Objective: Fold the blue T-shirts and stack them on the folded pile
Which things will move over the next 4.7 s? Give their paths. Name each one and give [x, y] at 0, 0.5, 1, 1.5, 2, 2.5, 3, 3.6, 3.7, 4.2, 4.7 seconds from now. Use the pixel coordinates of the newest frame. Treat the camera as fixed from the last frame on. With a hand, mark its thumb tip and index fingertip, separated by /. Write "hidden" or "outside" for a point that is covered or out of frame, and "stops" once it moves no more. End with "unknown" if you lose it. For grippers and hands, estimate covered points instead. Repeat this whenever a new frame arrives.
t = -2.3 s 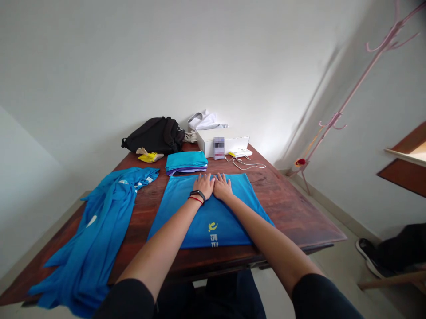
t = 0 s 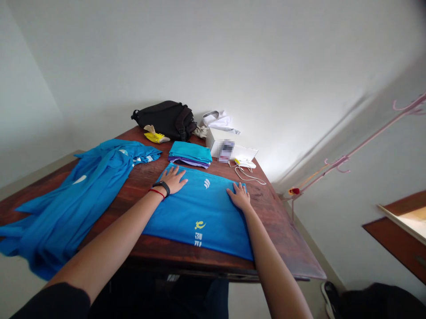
blue T-shirt with printed logos: [202, 209] [202, 209] [202, 209] [202, 209] [202, 209] [198, 208] [200, 209] [202, 211] [202, 210] [200, 214] [199, 222]
left hand: [187, 180]/[185, 171] [190, 182]/[191, 174] [191, 189]/[189, 177] [191, 188]/[189, 176] [124, 244]/[138, 221] [123, 238]/[133, 225] [124, 236]/[130, 228] [125, 234]/[131, 227] [126, 233]/[131, 226] [120, 239]/[127, 233] [118, 256]/[130, 235]

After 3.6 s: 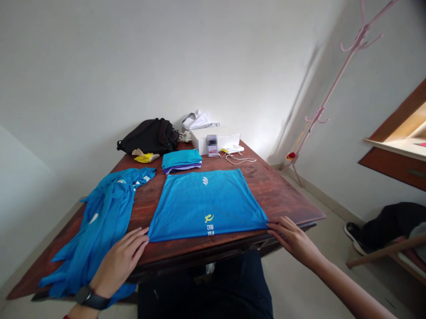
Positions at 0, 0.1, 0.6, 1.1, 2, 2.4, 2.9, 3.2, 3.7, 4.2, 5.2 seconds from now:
blue T-shirt with printed logos: [207, 205] [207, 204] [206, 208] [208, 215] [208, 221] [210, 244] [207, 221] [206, 216] stops
left hand: [147, 246]/[151, 240] [147, 245]/[151, 239] [144, 251]/[149, 245] [148, 266]/[152, 246] [119, 268]/[124, 258] unknown
right hand: [272, 233]/[265, 226] [273, 234]/[265, 227] [272, 235]/[266, 228] [275, 235]/[266, 230] [289, 233]/[284, 227] [313, 197]/[315, 193] [241, 173]/[239, 172] [236, 170]/[235, 170] [235, 169]/[237, 170] [234, 169]/[236, 169] [226, 176]/[225, 170]

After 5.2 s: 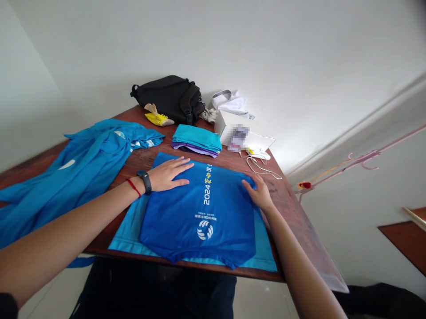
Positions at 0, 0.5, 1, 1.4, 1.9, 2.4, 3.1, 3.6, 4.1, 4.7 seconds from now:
left hand: [188, 182]/[193, 165] [185, 177]/[184, 163] [178, 169]/[176, 157] [172, 166]/[170, 155] [171, 165]/[168, 154] [167, 163]/[168, 155] [167, 164]/[166, 154] [167, 164]/[167, 154] [167, 164]/[167, 153] [169, 159]/[167, 151]
right hand: [243, 181]/[243, 173] [237, 185]/[238, 176] [240, 184]/[241, 176] [249, 183]/[250, 177] [190, 178]/[191, 164] [165, 167]/[169, 157] [199, 175]/[206, 165] [229, 180]/[233, 171] [240, 180]/[243, 174] [245, 177]/[250, 169]

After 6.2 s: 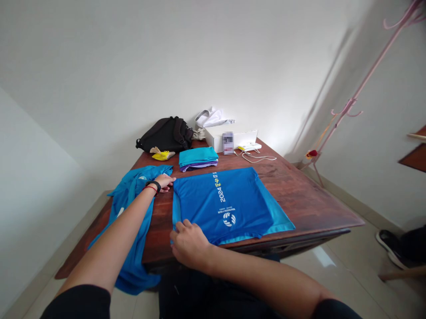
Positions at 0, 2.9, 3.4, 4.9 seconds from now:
blue T-shirt with printed logos: [223, 204] [243, 195] [244, 210] [254, 212]
left hand: [178, 175]/[175, 181] [294, 212]/[283, 210] [244, 169]/[243, 164] [227, 173]/[221, 174]

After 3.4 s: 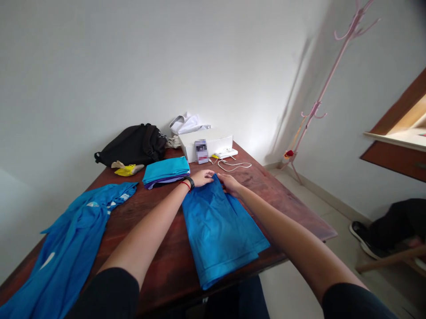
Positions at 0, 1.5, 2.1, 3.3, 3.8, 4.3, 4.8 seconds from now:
blue T-shirt with printed logos: [220, 228] [220, 226] [219, 227] hidden [209, 226] [211, 226] [213, 227]
left hand: [216, 182]/[216, 176] [198, 188]/[192, 189] [192, 192]/[187, 190] unknown
right hand: [215, 174]/[213, 179] [223, 178]/[229, 183] [220, 178]/[223, 180] [250, 228]/[250, 214] [250, 236]/[248, 221] [251, 229]/[253, 225] [254, 230]/[260, 231]

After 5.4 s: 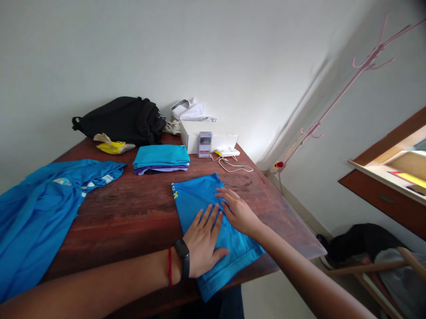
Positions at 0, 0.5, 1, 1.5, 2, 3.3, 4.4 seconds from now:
left hand: [230, 253]/[228, 215] [234, 307]/[247, 265] [233, 265]/[240, 242] [206, 210]/[209, 194] unknown
right hand: [222, 204]/[212, 195] [201, 191]/[201, 179] [201, 189]/[201, 177] [202, 188]/[201, 177] [202, 187]/[201, 177] [206, 186]/[205, 178] [205, 190]/[204, 178]

